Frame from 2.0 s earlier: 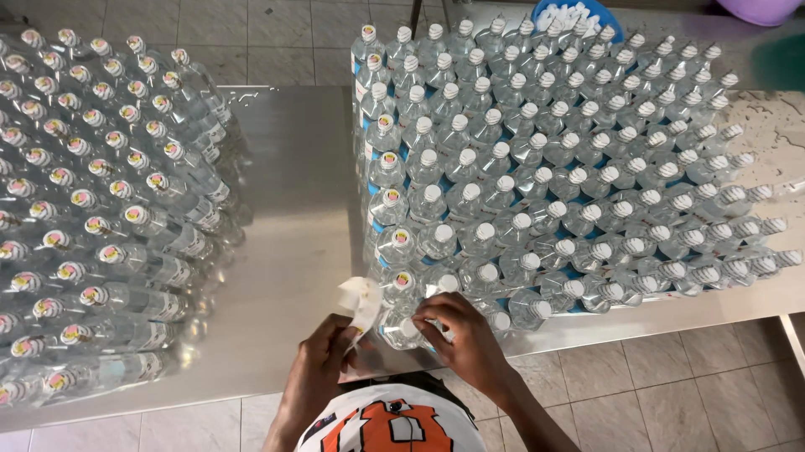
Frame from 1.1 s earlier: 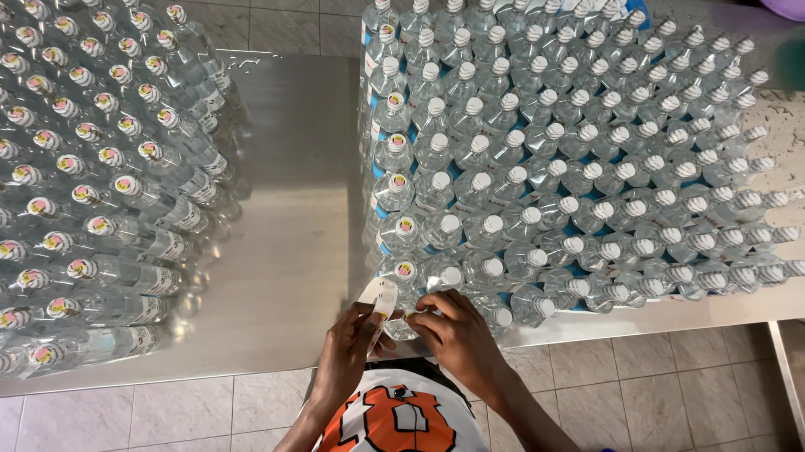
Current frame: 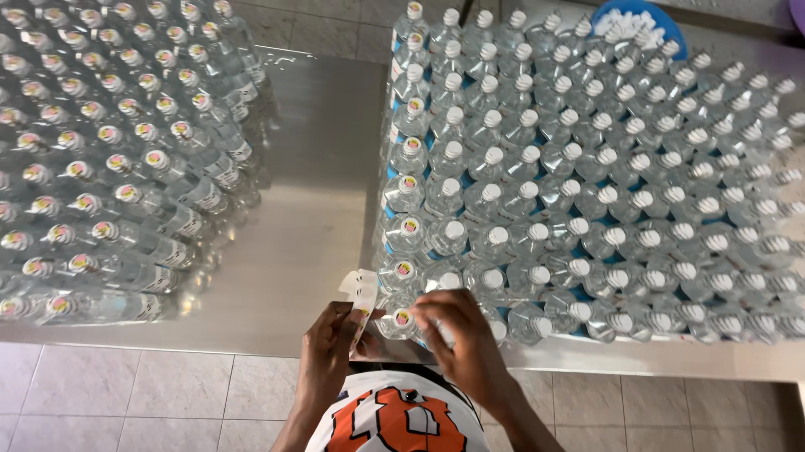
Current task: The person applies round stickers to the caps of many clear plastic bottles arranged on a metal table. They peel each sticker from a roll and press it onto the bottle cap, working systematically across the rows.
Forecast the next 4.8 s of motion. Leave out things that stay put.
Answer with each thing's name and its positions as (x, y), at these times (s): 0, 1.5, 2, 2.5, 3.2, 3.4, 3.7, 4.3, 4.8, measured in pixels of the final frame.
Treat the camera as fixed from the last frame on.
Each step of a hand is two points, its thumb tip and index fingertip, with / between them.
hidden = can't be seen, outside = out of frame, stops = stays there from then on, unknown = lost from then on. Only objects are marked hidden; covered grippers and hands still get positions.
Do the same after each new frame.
white sticker backing strip: (362, 295) (415, 346) (422, 331) (423, 332) (417, 332) (406, 355) (411, 355) (423, 335) (424, 322)
round colorful sticker: hidden hidden hidden hidden hidden hidden (417, 347) (457, 299) (452, 280)
left hand: (358, 314)/(365, 322) (410, 363)/(416, 359) (420, 350)/(425, 345) (420, 350)/(425, 348) (413, 345)/(421, 349) (411, 345)/(417, 342) (416, 353)/(419, 353) (416, 347)/(417, 346) (418, 331)/(417, 333)
right hand: (419, 322)/(412, 310) (460, 335)/(458, 327) (447, 342)/(450, 336) (454, 343)/(447, 338) (415, 365)/(415, 343) (418, 355)/(420, 339) (425, 358)/(423, 342) (460, 306)/(462, 296) (457, 284)/(457, 279)

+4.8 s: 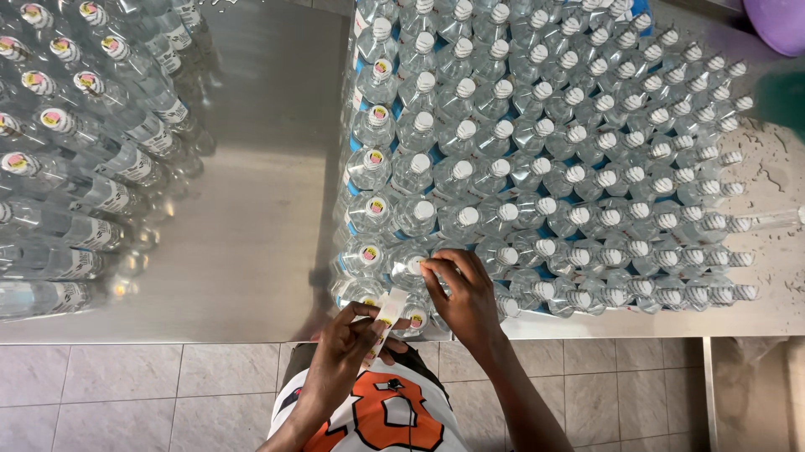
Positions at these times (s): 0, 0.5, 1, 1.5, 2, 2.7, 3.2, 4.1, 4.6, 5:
white sticker backing strip: (390, 311) (391, 309) (388, 310) (397, 304) (405, 315) (401, 313) (391, 311) (391, 305) (391, 286) (398, 283)
round colorful sticker: hidden hidden hidden hidden (414, 322) (438, 211) (423, 208) stops
round colorful sticker: hidden hidden hidden hidden hidden hidden hidden hidden (390, 289) (408, 295)
left hand: (383, 322)/(382, 322) (384, 319)/(385, 322) (382, 320)/(385, 321) (397, 323)/(395, 328) (412, 332)/(417, 338) (393, 331)/(396, 336) (382, 327)/(386, 331) (385, 316)/(391, 321) (386, 295)/(389, 303) (401, 303)/(408, 306)
right hand: (424, 269)/(425, 264) (417, 280)/(418, 266) (444, 264)/(427, 269) (394, 341)/(396, 319) (421, 333)/(421, 325) (441, 216)/(440, 212) (425, 211)/(428, 207) (437, 200)/(424, 213) (413, 292)/(407, 278) (413, 311)/(406, 289)

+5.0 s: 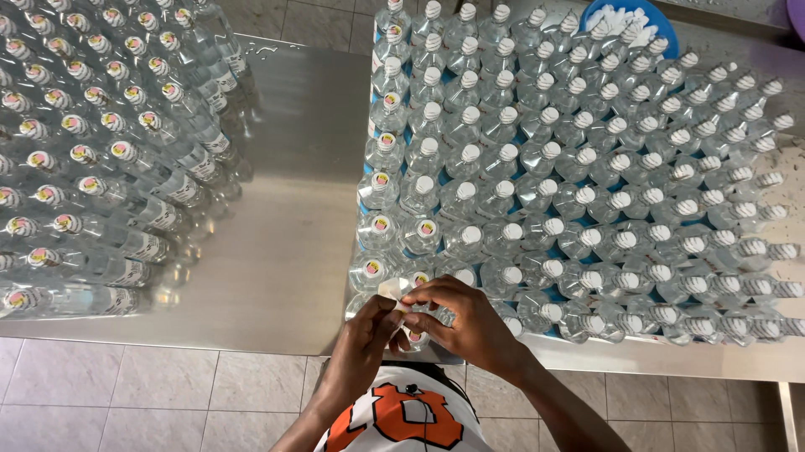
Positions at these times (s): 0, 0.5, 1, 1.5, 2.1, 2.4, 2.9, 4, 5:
white sticker backing strip: (396, 295) (398, 300) (387, 297) (389, 294) (392, 294) (391, 295) (378, 284) (389, 305) (383, 287)
round colorful sticker: (402, 305) (412, 302) (432, 175) (427, 181) stops
round colorful sticker: hidden hidden hidden hidden hidden hidden hidden (408, 322) (436, 140)
left hand: (399, 314)/(406, 318) (404, 318)/(406, 325) (376, 314)/(379, 328) (377, 310)/(379, 323) (379, 311)/(384, 323) (379, 312)/(384, 326) (368, 297)/(371, 318) (399, 332)/(408, 346) (371, 307)/(386, 322)
right hand: (409, 322)/(404, 301) (417, 306)/(414, 303) (431, 175)/(433, 173) (430, 180)/(432, 180) (424, 189)/(425, 184) (443, 180)/(429, 194) (417, 237)/(417, 230) (417, 326)/(415, 322) (436, 139)/(438, 139)

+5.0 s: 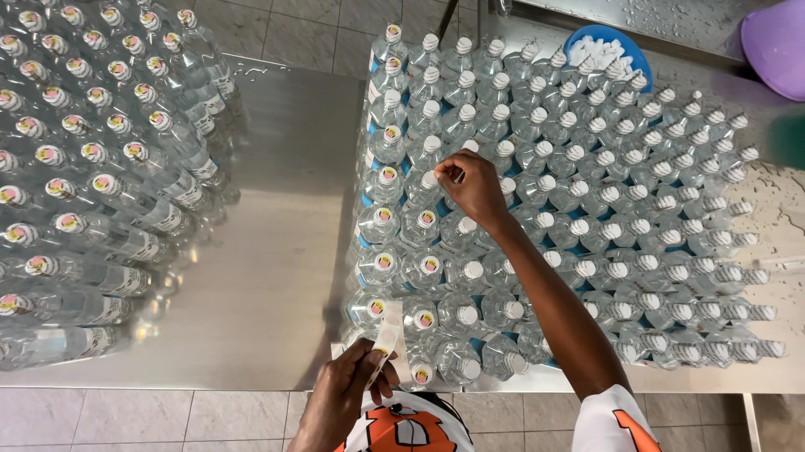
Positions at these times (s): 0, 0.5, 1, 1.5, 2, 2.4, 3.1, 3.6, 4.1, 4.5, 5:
white sticker backing strip: (390, 330) (392, 328) (390, 327) (390, 327) (391, 328) (392, 328) (392, 329) (390, 333) (380, 355) (405, 329) (407, 331)
round colorful sticker: hidden hidden hidden hidden hidden hidden hidden hidden hidden (399, 347) (422, 302)
left hand: (379, 352)/(394, 366) (381, 347)/(399, 361) (379, 348)/(395, 363) (379, 350)/(394, 366) (380, 350)/(395, 365) (381, 350)/(398, 364) (381, 354)/(397, 365) (382, 357)/(397, 368) (382, 339)/(389, 367) (399, 354)/(405, 368) (399, 347)/(402, 364)
right hand: (437, 173)/(438, 174) (428, 183)/(431, 177) (435, 171)/(437, 170) (435, 172)/(436, 171) (434, 176)/(435, 176) (428, 186)/(430, 176) (452, 170)/(433, 176) (453, 195)/(430, 177) (387, 358)/(384, 337) (404, 366)/(401, 349) (428, 308)/(425, 302)

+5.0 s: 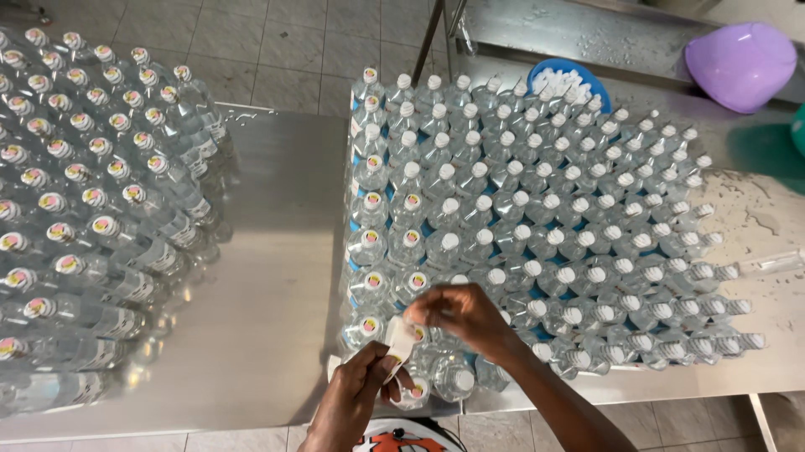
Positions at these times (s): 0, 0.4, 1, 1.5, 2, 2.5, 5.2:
white sticker backing strip: (399, 343) (375, 336) (372, 333) (372, 333) (368, 337) (361, 339) hidden
round colorful sticker: (410, 314) (424, 160) (414, 166) stops
left hand: (391, 359)/(396, 376) (365, 355)/(375, 365) (360, 352)/(370, 362) (362, 353)/(372, 365) (356, 360)/(370, 367) (352, 354)/(364, 368) unknown
right hand: (416, 319)/(414, 314) (425, 160)/(428, 160) (415, 162)/(417, 163) (410, 172)/(412, 168) (429, 165)/(416, 175) (419, 176)/(409, 176) (410, 144)/(410, 138)

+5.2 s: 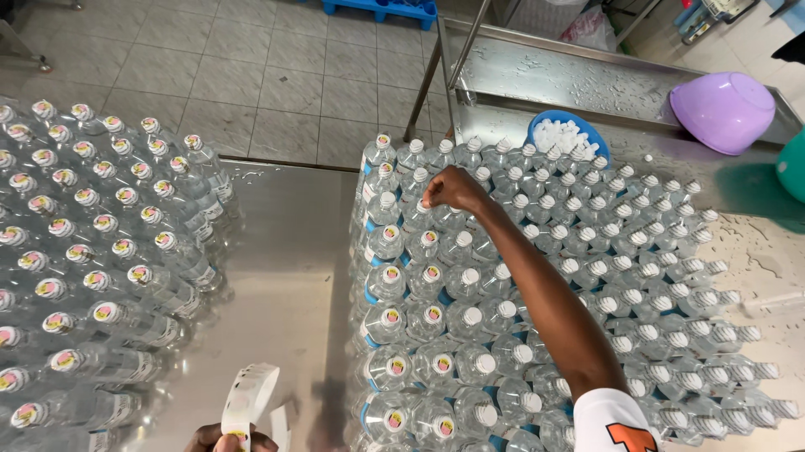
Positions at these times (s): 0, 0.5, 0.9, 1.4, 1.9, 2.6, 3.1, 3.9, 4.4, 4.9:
round colorful sticker: hidden hidden hidden (385, 451) outside outside (502, 375) (483, 363) (479, 360) (499, 382)
right hand: (423, 207)/(423, 202) (425, 200)/(420, 204) (422, 194)/(422, 193) outside outside outside (505, 384)/(500, 374) (486, 364)/(485, 363) (495, 359)/(483, 370) (523, 389)/(500, 383)

